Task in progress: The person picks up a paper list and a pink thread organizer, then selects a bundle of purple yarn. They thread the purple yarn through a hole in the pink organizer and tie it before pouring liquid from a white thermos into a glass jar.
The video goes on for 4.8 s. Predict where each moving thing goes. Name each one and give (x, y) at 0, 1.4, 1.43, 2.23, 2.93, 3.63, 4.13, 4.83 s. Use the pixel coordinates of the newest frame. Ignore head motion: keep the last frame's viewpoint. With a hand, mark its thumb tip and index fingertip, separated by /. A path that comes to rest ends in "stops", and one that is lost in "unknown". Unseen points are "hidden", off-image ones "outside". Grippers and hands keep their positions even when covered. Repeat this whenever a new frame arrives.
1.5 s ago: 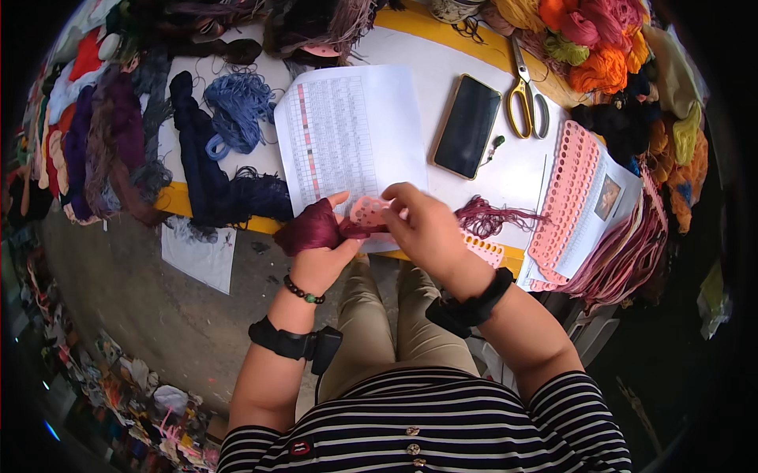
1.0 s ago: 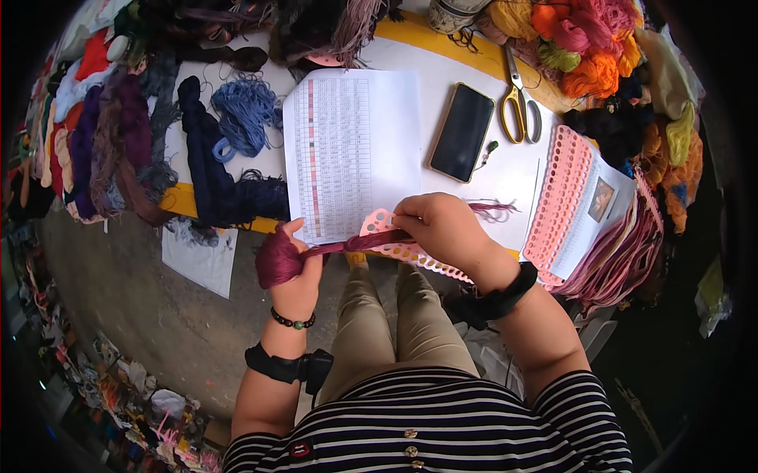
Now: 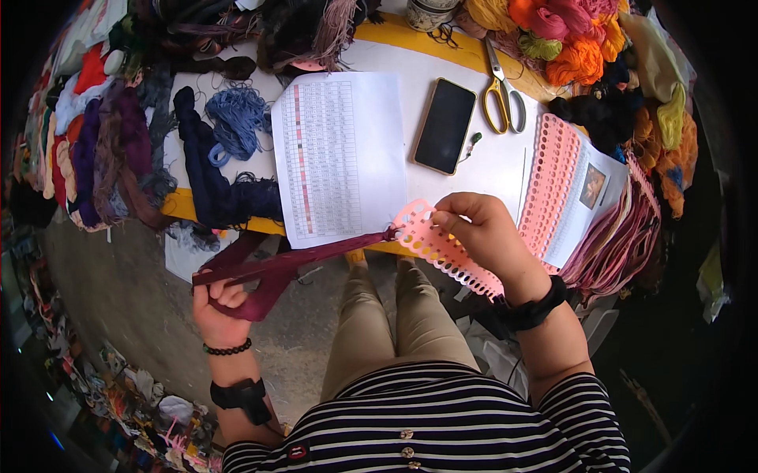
purple yarn bundle: (251, 284) (277, 398) (274, 406) (341, 436) (253, 329) (95, 176) (108, 174) (108, 174)
pink thread organizer: (448, 252) (476, 211) stops
small glass jar: hidden hidden hidden (108, 72) (108, 72) (108, 72) (120, 70) (120, 106)
round white jar lid: hidden hidden hidden (97, 71) (97, 71) (97, 71) (114, 64) (106, 96)
left hand: (193, 273)/(208, 283) (267, 425)/(254, 420) (264, 421)/(250, 418) outside (252, 440)/(204, 363) (83, 181)/(67, 183) (134, 68)/(111, 78) (141, 116)/(130, 97)
right hand: (437, 219)/(433, 217) (274, 437)/(302, 441) (277, 453)/(298, 455) outside outside/(156, 433) (499, 267)/(493, 269) (500, 273)/(500, 270) (149, 124)/(164, 71)

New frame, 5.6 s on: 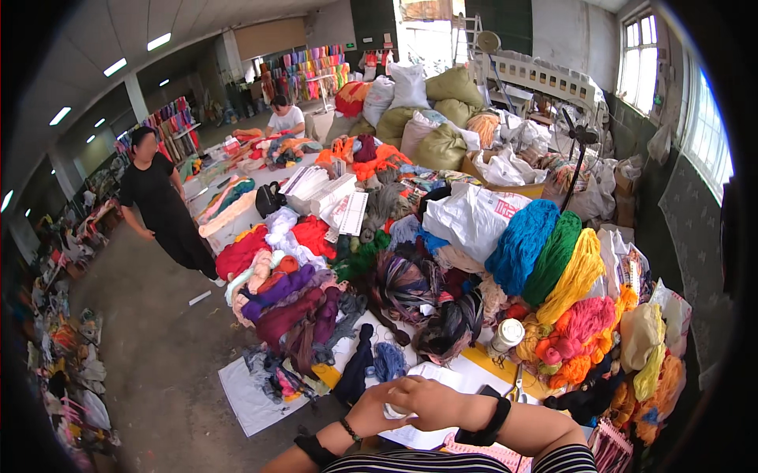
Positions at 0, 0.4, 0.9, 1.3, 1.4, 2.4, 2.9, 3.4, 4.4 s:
small glass jar: (396, 412) (419, 425) (414, 425) (381, 441) (378, 443) (328, 454) (333, 454) (336, 456) outside
round white jar lid: (398, 406) (425, 420) (547, 385) (518, 407) (517, 410) (506, 420) (506, 420) (506, 420) hidden
white patterned thermos: (506, 338) (506, 338) (506, 338) (506, 338) (506, 338) (494, 333) (502, 337) (504, 336) (342, 459)
left hand: (407, 419)/(405, 387) (425, 440)/(429, 405) (413, 446)/(403, 404) (378, 459)/(347, 418) (376, 460)/(344, 420) (324, 470)/(298, 438) (334, 469)/(301, 441) (338, 471)/(303, 444) outside/(294, 456)
right hand: (399, 420)/(393, 393) (441, 430)/(416, 418) (530, 390)/(543, 382) (507, 414)/(526, 396) (505, 417)/(523, 400) (490, 334)/(505, 318) (528, 323)/(528, 318) (491, 344)/(511, 329) outside/(320, 446)

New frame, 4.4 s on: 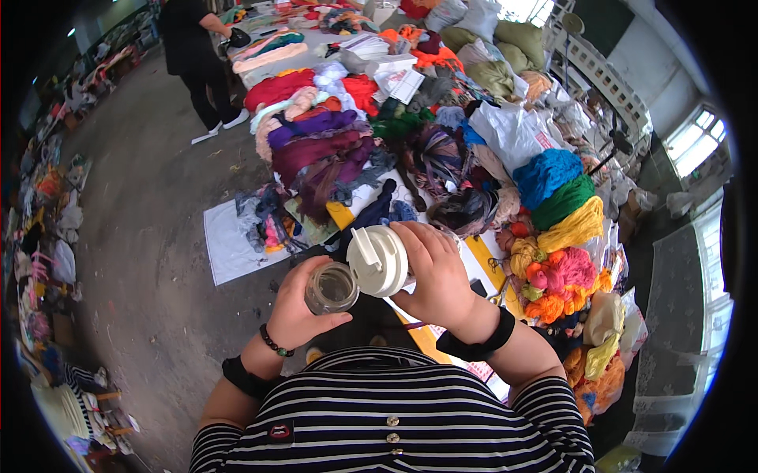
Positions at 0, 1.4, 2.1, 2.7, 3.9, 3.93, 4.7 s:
small glass jar: (332, 290) (291, 309) (290, 310) (289, 305) (286, 296) (287, 296) (294, 299)
white patterned thermos: (397, 259) (345, 270) (336, 271) (337, 267) (339, 258) stops
left hand: (349, 318)/(326, 260) (310, 332)/(286, 277) (310, 331)/(287, 280) (307, 329)/(281, 275) (303, 321)/(272, 267) (304, 321)/(273, 267) (313, 322)/(287, 266)
right hand: (396, 284)/(398, 223) (336, 294)/(296, 250) (323, 290)/(284, 254) (336, 292)/(294, 243) (340, 288)/(309, 226) (340, 287)/(308, 227) (340, 278)/(294, 237)

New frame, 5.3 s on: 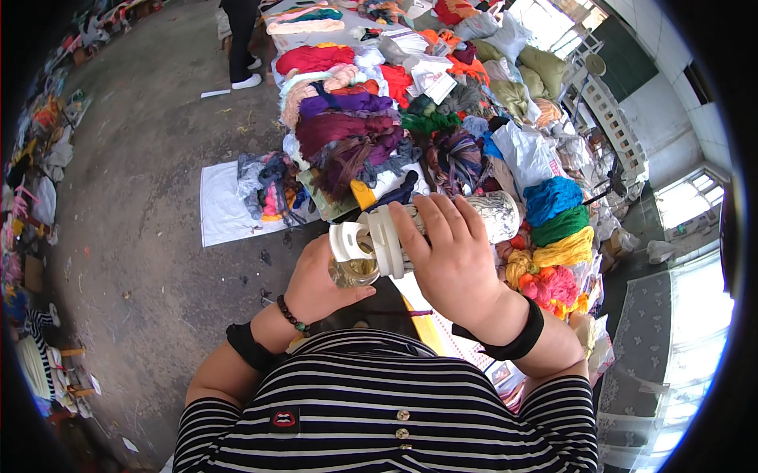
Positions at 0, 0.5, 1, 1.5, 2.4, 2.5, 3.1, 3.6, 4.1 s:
small glass jar: (353, 267) (354, 267) (333, 253) (312, 295) (415, 342) (426, 381) hidden hidden hidden
white patterned thermos: (434, 231) (432, 230) (410, 229) (411, 240) (412, 249) (414, 250) (417, 250) (421, 252) (427, 259)
left hand: (369, 292)/(355, 237) (369, 292)/(354, 235) (350, 287)/(329, 222) (340, 333)/(314, 214) unknown
right hand: (421, 244)/(403, 203) (421, 244)/(403, 203) (396, 266)/(418, 200) (404, 272)/(420, 210) (404, 278)/(419, 220) (405, 280)/(420, 221) (409, 278)/(421, 221) (412, 282)/(425, 225) (416, 291)/(429, 234)

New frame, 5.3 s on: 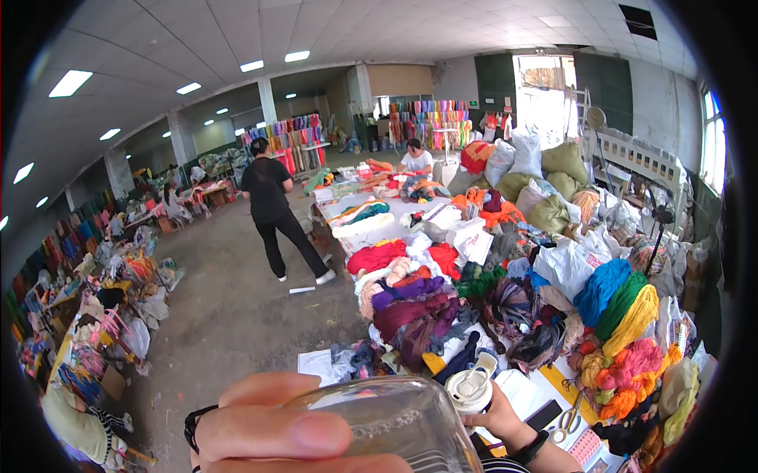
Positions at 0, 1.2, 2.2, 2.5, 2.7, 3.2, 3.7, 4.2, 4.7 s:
small glass jar: (385, 428) (391, 412) (392, 411) (396, 412) (396, 412) (398, 409) stops
white patterned thermos: (469, 396) (430, 385) (423, 370) (426, 369) (427, 370) (430, 367) (432, 367) (434, 366) hidden
left hand: outside (403, 430)/(387, 393) (406, 424)/(392, 387) (409, 424)/(398, 389) (410, 424)/(401, 390) (413, 420)/(404, 390) (416, 419)/(410, 392) stops
right hand: (459, 422)/(469, 381) (434, 404)/(431, 360) (426, 388)/(400, 363) stops

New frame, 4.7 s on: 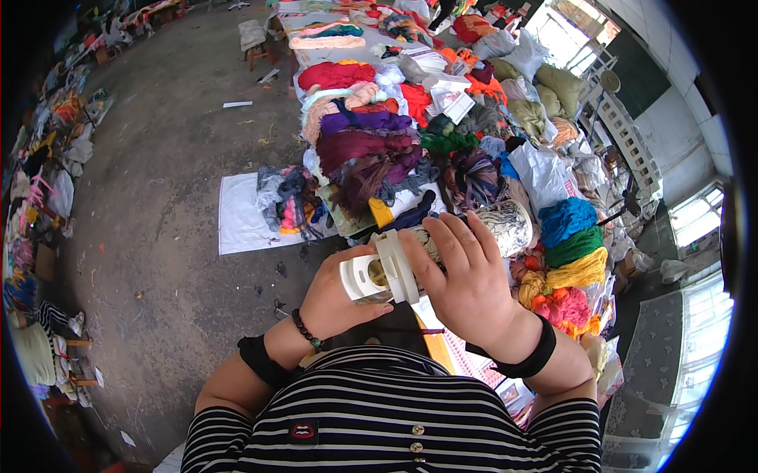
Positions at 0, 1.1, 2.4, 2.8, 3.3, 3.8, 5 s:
small glass jar: (368, 290) (373, 293) hidden (380, 297) stops

